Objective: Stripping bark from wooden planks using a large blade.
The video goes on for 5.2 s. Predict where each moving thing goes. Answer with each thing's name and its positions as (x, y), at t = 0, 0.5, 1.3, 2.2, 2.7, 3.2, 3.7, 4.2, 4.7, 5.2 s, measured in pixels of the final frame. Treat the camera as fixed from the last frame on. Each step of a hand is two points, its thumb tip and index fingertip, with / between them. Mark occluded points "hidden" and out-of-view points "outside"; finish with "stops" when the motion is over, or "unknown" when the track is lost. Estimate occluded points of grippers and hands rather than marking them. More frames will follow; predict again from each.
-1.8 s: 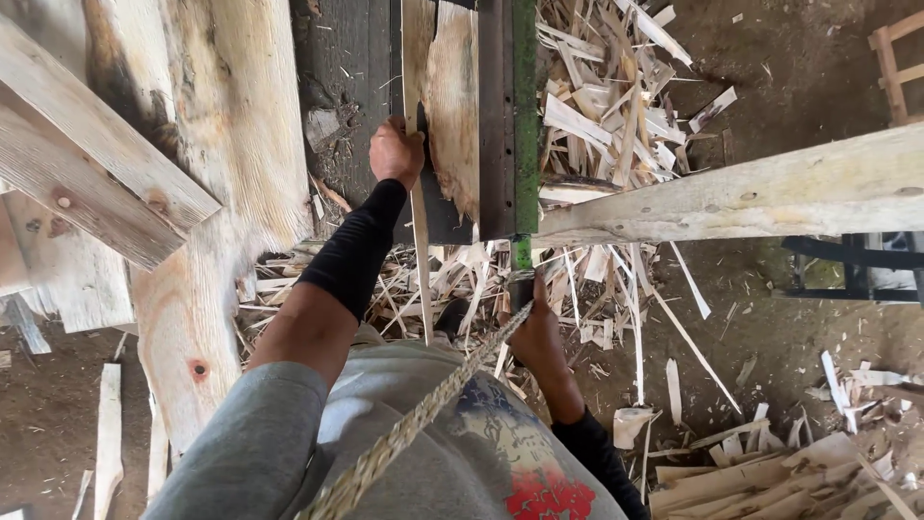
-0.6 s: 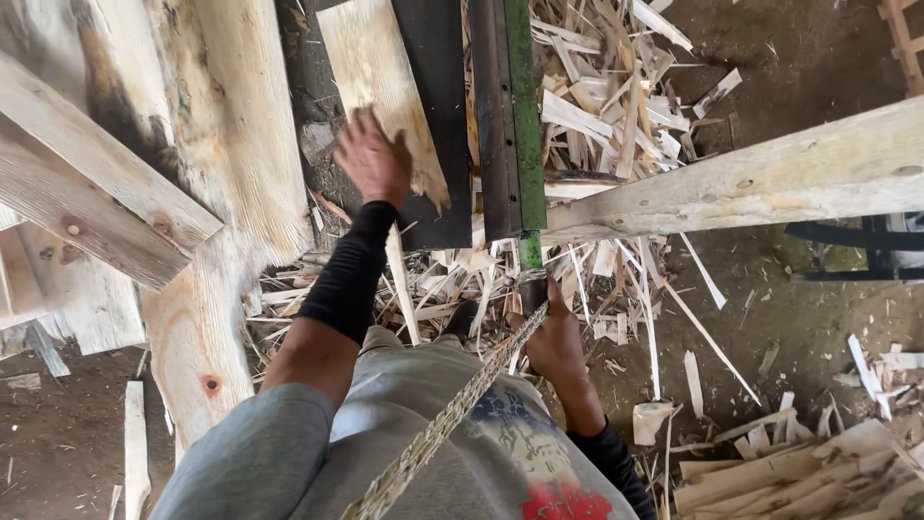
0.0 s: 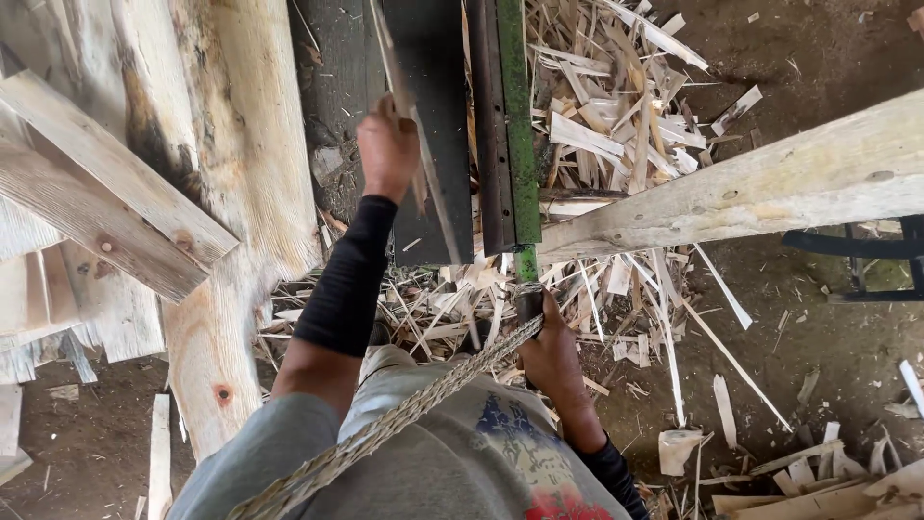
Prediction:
green lever blade with black handle: (513, 144) (515, 142) (490, 154) (492, 154) (486, 149) (477, 154) (511, 143) (484, 72) stops
short pale wood slat: (404, 108) (432, 125) (451, 132) (370, 115) (368, 158) (377, 166) (380, 273) (286, 349) (182, 180) (224, 190)
brownish wood slat with knot: (94, 220) (94, 220) (94, 220) (94, 220) (94, 220) (94, 220) (94, 220) (94, 220) (94, 220) (154, 178)
narrow pale wood slat with knot: (118, 166) (118, 166) (118, 166) (118, 166) (118, 166) (118, 166) (118, 166) (118, 166) (118, 166) (185, 139)
left hand: (400, 124)/(398, 111) (425, 162)/(417, 148) (446, 159)/(434, 122) (412, 156)/(393, 143) (388, 161)/(391, 164) (403, 168)/(409, 175) (368, 266)/(370, 259) (297, 374)/(291, 377) (188, 284)/(159, 269) (245, 252)/(223, 236)
right hand: (524, 338)/(537, 286) (510, 324)/(542, 281) (496, 323)/(525, 279) (496, 323)/(518, 296) (501, 332)/(525, 308) (496, 321)/(502, 314) (516, 325)/(538, 307) (358, 398)/(354, 371) (260, 241)/(286, 218) (259, 233)/(277, 192)

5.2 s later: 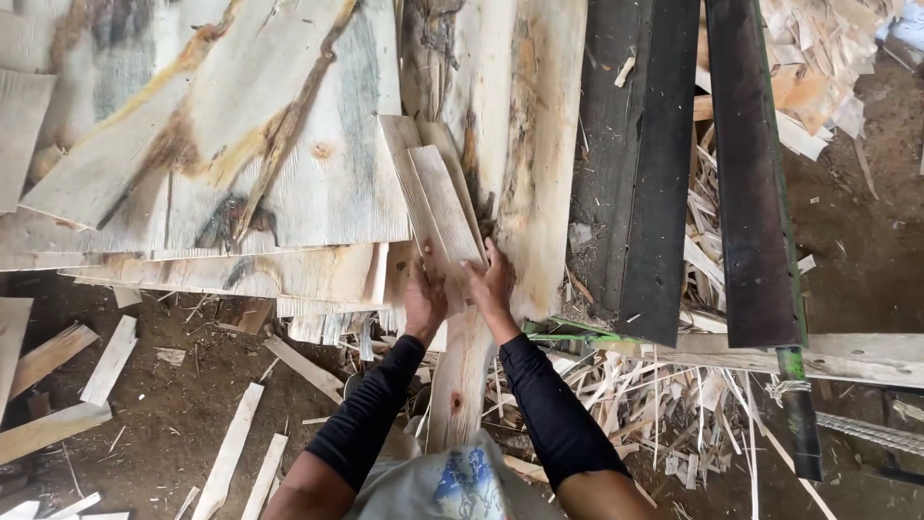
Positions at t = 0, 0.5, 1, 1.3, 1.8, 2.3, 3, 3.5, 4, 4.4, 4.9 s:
short pale wood slat: (448, 220) (469, 226) (415, 259) outside hidden hidden hidden hidden hidden hidden hidden
brownish wood slat with knot: (414, 195) (435, 216) (383, 274) outside hidden hidden hidden hidden hidden hidden hidden
narrow pale wood slat with knot: (450, 173) (480, 206) (413, 244) outside hidden hidden hidden hidden hidden hidden hidden
long wood sheet with red knot: (537, 173) (537, 173) (537, 173) (537, 173) (537, 173) (537, 173) (526, 249) (525, 232) (598, 271) (606, 278) (681, 259)
left hand: (445, 276)/(423, 256) (450, 282)/(443, 269) (423, 339)/(412, 320) outside/(34, 457) (290, 376)/(296, 360) (418, 385)/(422, 364) (463, 377)/(472, 367) (455, 358)/(457, 352) (491, 285)/(478, 258) (516, 275)/(515, 273) (611, 248)/(610, 254)
right hand: (463, 263)/(491, 234) (467, 297)/(474, 275) (436, 354)/(430, 312) (82, 408)/(66, 294) (287, 368)/(289, 315) (476, 375)/(521, 360) (485, 359)/(490, 345) (426, 407)/(457, 359) (562, 455)/(568, 433) (595, 490)/(590, 447) (619, 452)/(620, 402)

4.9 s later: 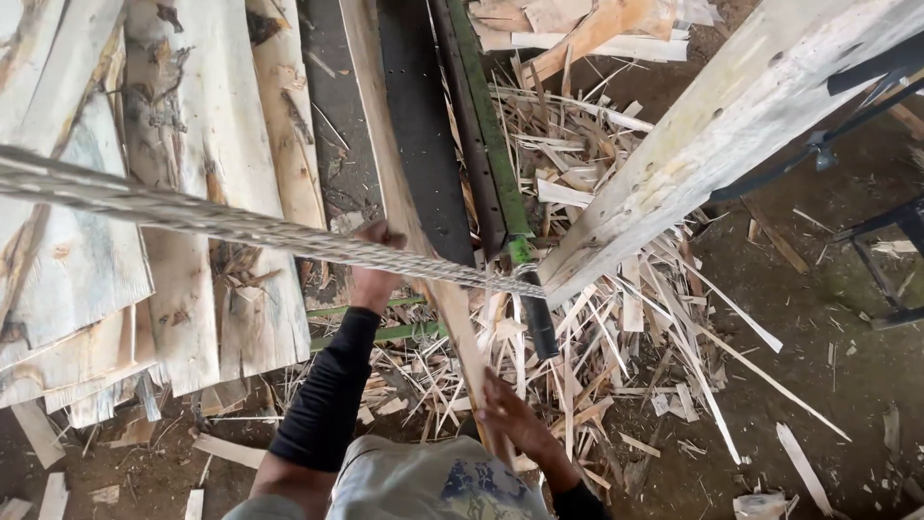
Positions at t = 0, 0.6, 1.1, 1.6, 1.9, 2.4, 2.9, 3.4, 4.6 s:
green lever blade with black handle: (484, 144) (484, 144) (483, 145) (487, 145) (484, 156) (484, 142) (488, 148) (486, 157) (486, 171)
long wood sheet with red knot: (404, 217) (426, 202) (412, 218) (424, 227) (430, 221) (424, 198) (424, 203) stops
left hand: (392, 233)/(397, 238) (408, 337)/(395, 338) (392, 354)/(390, 358) (403, 354)/(392, 339) (400, 333)/(390, 308) (392, 314)/(382, 288) (387, 310)/(379, 281) (373, 300)/(374, 280) (395, 303)/(383, 275)
right hand: (473, 413)/(488, 365) (452, 376)/(439, 353) (559, 315)/(535, 298) (519, 321)/(532, 269) (513, 334)/(526, 290) (499, 335)/(520, 288) (506, 335)/(529, 289) stops

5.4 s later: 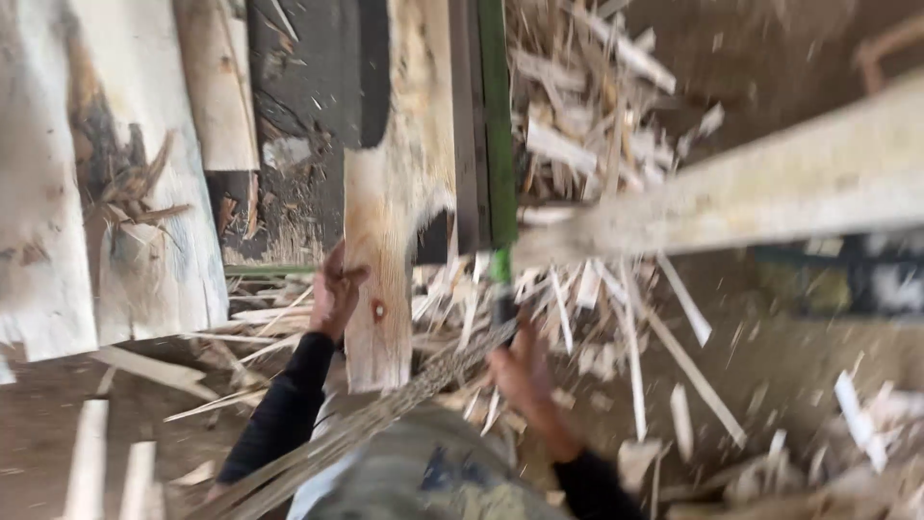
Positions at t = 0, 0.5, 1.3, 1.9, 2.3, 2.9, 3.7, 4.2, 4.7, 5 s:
green lever blade with black handle: (488, 144) (460, 144) (497, 124) (506, 129) (502, 132) (477, 141) (462, 144) (460, 144) stops
long wood sheet with red knot: (401, 181) (381, 194) (387, 158) (399, 174) (429, 193) (433, 202) (435, 199) (433, 191) (436, 187) (430, 194)
left hand: (363, 267)/(363, 258) (349, 294)/(327, 261) (427, 203)/(400, 174) (380, 203)/(387, 186) (402, 237)/(386, 187) (406, 235)/(400, 189) (415, 234)/(404, 192) (412, 223)/(404, 182) (408, 228)/(400, 190) (401, 228)/(396, 208)
right hand: (488, 334)/(493, 321) (476, 349)/(488, 315) (485, 340)/(494, 314) (495, 337)/(505, 316) (500, 341)/(500, 334) (484, 336)/(498, 308) (475, 331)/(494, 308) (470, 325)/(492, 293) stops

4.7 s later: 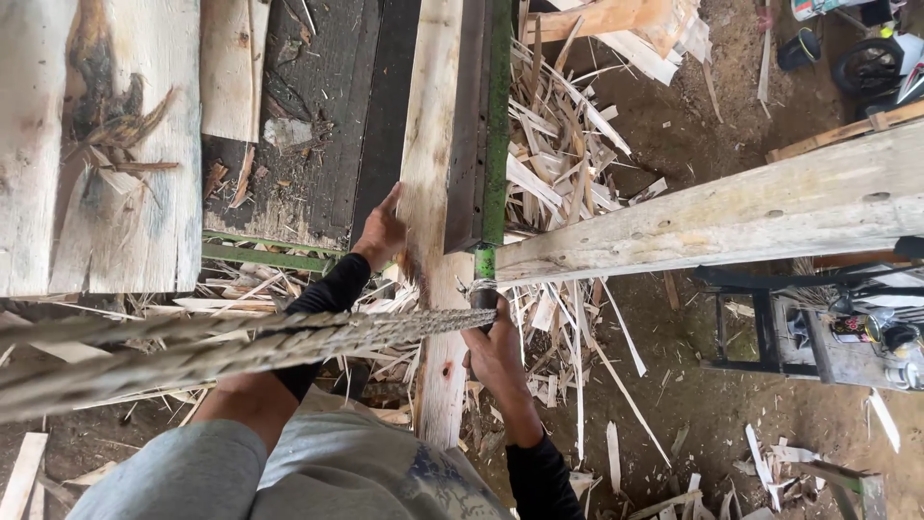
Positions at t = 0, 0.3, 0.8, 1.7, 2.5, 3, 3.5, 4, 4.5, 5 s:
green lever blade with black handle: (484, 144) (481, 150) (482, 147) (491, 168) (505, 168) stops
long wood sheet with red knot: (430, 195) (426, 200) (431, 191) (435, 200) (424, 180) (413, 165) (394, 153) (313, 100) (282, 93) (304, 103)
wood offcut with red knot: hidden hidden hidden hidden (448, 292) (437, 302) (435, 346) (462, 291) (463, 269) (453, 281)
left hand: (397, 231)/(394, 193) (392, 230)/(392, 209) (408, 232)/(406, 188) (411, 228)/(404, 178) (415, 226)/(404, 187) (408, 231)/(402, 215) (407, 251)/(398, 238) (368, 264)/(369, 248) (349, 240)/(336, 227) (403, 192)/(364, 162)
right hand: (465, 322)/(484, 299) (465, 322)/(483, 300) (462, 322)/(480, 304) (476, 324)/(490, 305) (490, 326)/(485, 308) (414, 332)/(423, 322) (439, 348)/(441, 349) (449, 365)/(452, 352) (437, 348)/(446, 337) (461, 315)/(455, 282)

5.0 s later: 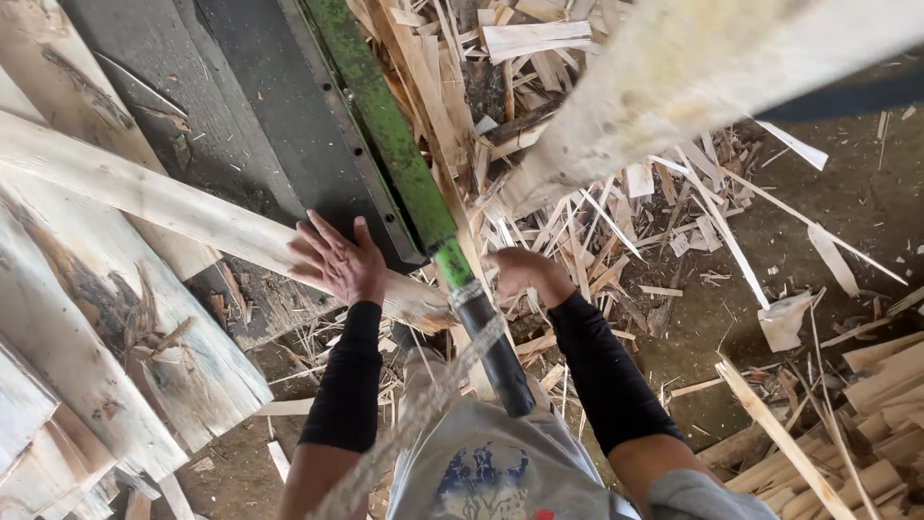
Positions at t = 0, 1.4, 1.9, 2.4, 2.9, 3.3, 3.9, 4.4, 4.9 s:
long wood sheet with red knot: (202, 217) (202, 193) (217, 210) (254, 213) (172, 258) (182, 284) (162, 316) (84, 419) (81, 317)
wood offcut with red knot: (455, 202) (455, 202) (455, 202) (455, 202) (455, 202) (465, 245) (465, 250) (487, 253) (531, 133)
narrow pale wood strip: hidden (423, 11) (452, 75) (614, 301) (173, 205) stops
left hand: (358, 218)/(306, 213) (368, 210)/(320, 202) (346, 236)/(280, 235) (317, 240)/(255, 252) (271, 267)/(260, 263) (239, 291)/(237, 284) (164, 325)/(149, 325) outside (150, 332)/(139, 326)
right hand: (502, 290)/(483, 253) (494, 85)/(491, 78) (607, 127)/(620, 104) (899, 263)/(882, 192) (545, 217)/(563, 214) (496, 309)/(509, 305) (500, 335)/(511, 306) (521, 304)/(521, 291) (564, 264)/(576, 250)

